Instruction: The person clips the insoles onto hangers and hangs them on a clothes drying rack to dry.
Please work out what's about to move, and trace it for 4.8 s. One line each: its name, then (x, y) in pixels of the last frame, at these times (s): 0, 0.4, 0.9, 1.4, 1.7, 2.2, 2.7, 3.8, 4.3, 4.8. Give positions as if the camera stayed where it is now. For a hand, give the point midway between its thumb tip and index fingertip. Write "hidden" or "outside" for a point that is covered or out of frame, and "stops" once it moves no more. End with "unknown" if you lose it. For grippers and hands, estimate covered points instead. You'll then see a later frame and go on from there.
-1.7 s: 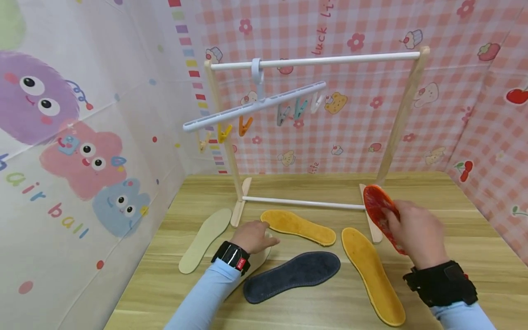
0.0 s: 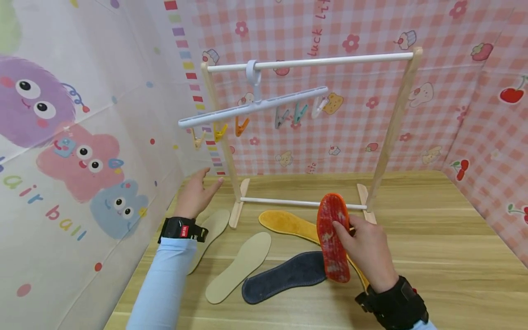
red patterned insole: (332, 238) (332, 241) (331, 242) (334, 244) (335, 243) (335, 240) (334, 239) (305, 211) (293, 192) (287, 181)
pale blue hanger with colorful clips: (257, 105) (257, 105) (257, 105) (258, 105) (258, 105) (260, 105) (282, 106) (332, 106) (339, 105) (342, 105)
left hand: (217, 173) (207, 156) (203, 137) (207, 133) (206, 134) (209, 135) (227, 137) (268, 142) (273, 142) (276, 143)
right hand: (332, 221) (330, 223) (329, 223) (331, 224) (333, 223) (332, 220) (331, 219) (299, 195) (294, 188) (290, 183)

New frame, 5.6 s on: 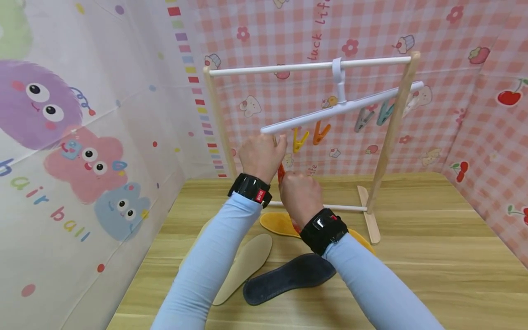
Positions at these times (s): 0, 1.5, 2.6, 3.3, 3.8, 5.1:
yellow fleece insole: (363, 243) (363, 243) (363, 243) (363, 243) (363, 243) (365, 275)
left hand: (277, 145) (272, 146) (268, 172) (268, 199) (272, 219) (283, 237)
right hand: (283, 181) (293, 198) (317, 200) (341, 214) (358, 240) (354, 252)

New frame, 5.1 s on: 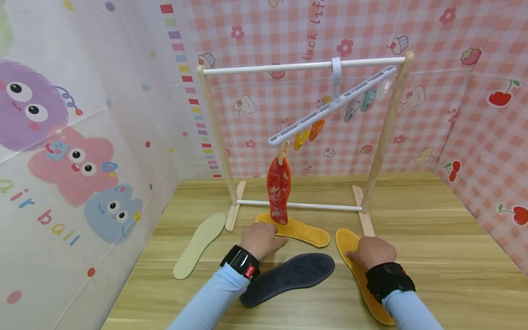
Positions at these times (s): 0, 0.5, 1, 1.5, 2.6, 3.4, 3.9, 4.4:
yellow fleece insole: (361, 275) (361, 275) (359, 274) (359, 274) (361, 276) (360, 272) (354, 259) (347, 241)
right hand: (350, 252) (350, 252) (352, 250) (352, 249) (355, 250) (354, 246) (348, 235) (345, 220)

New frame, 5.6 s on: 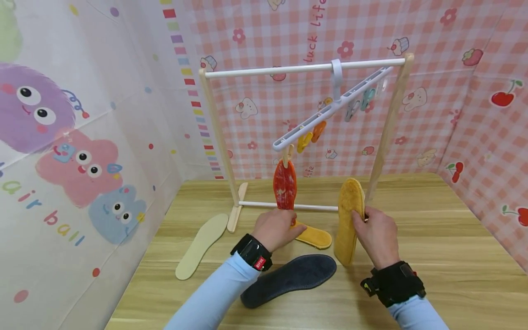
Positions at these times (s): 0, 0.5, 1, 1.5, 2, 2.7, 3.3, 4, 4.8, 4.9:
yellow fleece insole: (348, 222) (344, 220) (342, 221) (340, 220) (338, 219) (335, 216) (331, 212) (330, 211) (326, 209) (324, 209)
left hand: (298, 223) (317, 194) (309, 185) (310, 175) (303, 162) (296, 144) (299, 143) (299, 139) (294, 137) (291, 136)
right hand: (349, 210) (347, 210) (343, 210) (340, 210) (339, 209) (336, 206) (331, 202) (330, 201) (326, 200) (324, 200)

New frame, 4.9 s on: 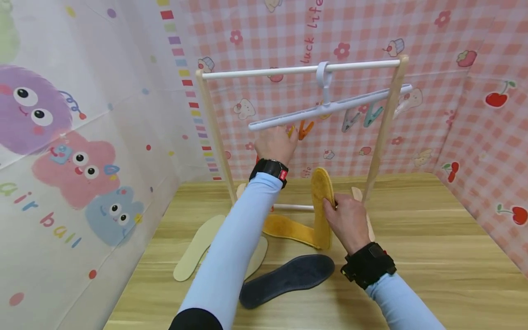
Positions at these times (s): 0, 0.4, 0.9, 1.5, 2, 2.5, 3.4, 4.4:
yellow fleece insole: (322, 209) (317, 207) (307, 201) (294, 186) (288, 176) (285, 176) (274, 180) (274, 180)
pale blue hanger with colorful clips: (327, 108) (315, 109) (314, 110) (317, 110) (319, 110) (316, 111) (314, 108) (316, 106)
left hand: (288, 136) (278, 137) (276, 139) (280, 141) (282, 140) (279, 142) (280, 145) (280, 199)
right hand: (322, 200) (316, 197) (308, 194) (298, 186) (293, 179) (290, 180) (298, 195) (312, 220)

